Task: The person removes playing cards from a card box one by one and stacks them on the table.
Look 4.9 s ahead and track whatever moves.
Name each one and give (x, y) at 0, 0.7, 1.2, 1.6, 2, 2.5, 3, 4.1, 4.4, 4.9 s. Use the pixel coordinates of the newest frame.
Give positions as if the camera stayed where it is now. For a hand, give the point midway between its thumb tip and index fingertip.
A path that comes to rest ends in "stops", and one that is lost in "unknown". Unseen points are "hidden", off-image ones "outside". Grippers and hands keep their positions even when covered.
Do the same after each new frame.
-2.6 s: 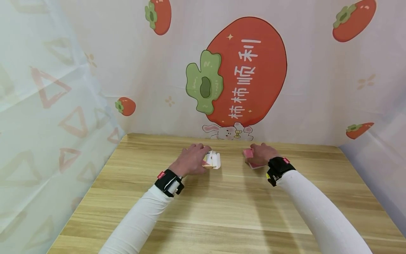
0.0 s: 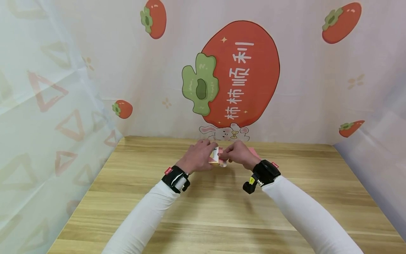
pink-backed playing card: (221, 155) (224, 157) (223, 158) (223, 158) (222, 158) (223, 160) (233, 158) (247, 152) stops
left hand: (213, 158) (209, 158) (208, 159) (208, 160) (208, 161) (207, 160) (205, 161) stops
right hand: (218, 158) (226, 160) (226, 153) (218, 159) (217, 160) (221, 163) (230, 161) (243, 155) stops

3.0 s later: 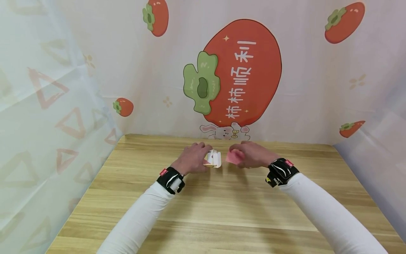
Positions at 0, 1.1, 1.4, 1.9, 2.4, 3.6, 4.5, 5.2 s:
pink-backed playing card: (234, 157) (248, 151) (248, 151) (248, 152) stops
right hand: (230, 161) (244, 154) stops

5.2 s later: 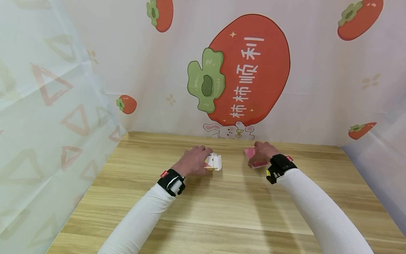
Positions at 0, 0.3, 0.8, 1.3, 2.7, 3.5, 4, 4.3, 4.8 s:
white card box: (211, 162) (212, 161) (217, 157) stops
pink-backed playing card: (252, 155) (253, 155) (260, 165) stops
left hand: (207, 163) (208, 163) (212, 158) (217, 155) (218, 155) (217, 153) (216, 154) stops
right hand: (249, 157) (250, 154) (238, 147) (225, 151) (226, 157) (235, 154) (238, 151) (229, 154) (226, 161)

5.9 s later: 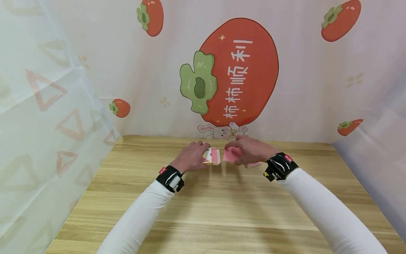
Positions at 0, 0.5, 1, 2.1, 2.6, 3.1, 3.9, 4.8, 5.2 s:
pink-backed playing card: (232, 155) (240, 151) (243, 151) (245, 150) stops
right hand: (227, 158) (236, 154) (240, 154) (243, 153) stops

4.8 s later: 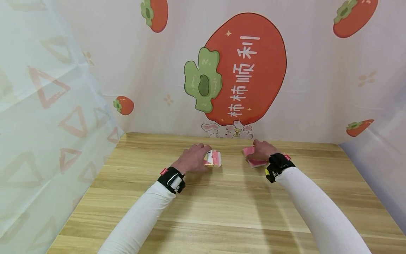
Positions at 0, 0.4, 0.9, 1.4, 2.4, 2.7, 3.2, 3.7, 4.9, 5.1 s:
pink-backed playing card: (250, 152) (251, 153) (261, 160) stops
pink-backed playing card: (216, 158) (216, 158) (216, 158) (221, 156) (225, 155) (227, 156) (229, 157) (228, 158) (232, 160) (235, 160)
left hand: (207, 160) (207, 161) (208, 160) (212, 158) (216, 157) (216, 158) (214, 158) (213, 159) stops
right hand: (248, 153) (249, 153) (247, 147) (222, 151) (222, 153) (225, 153) (231, 153) (224, 161) (228, 165) (231, 164)

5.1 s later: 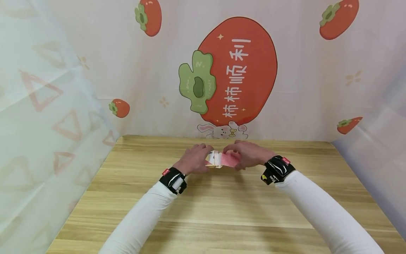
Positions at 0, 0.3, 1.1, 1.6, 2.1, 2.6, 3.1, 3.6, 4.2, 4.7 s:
pink-backed playing card: (230, 159) (234, 156) (242, 151) (245, 149) (244, 148) (245, 150) stops
right hand: (226, 163) (231, 160) (241, 154) stops

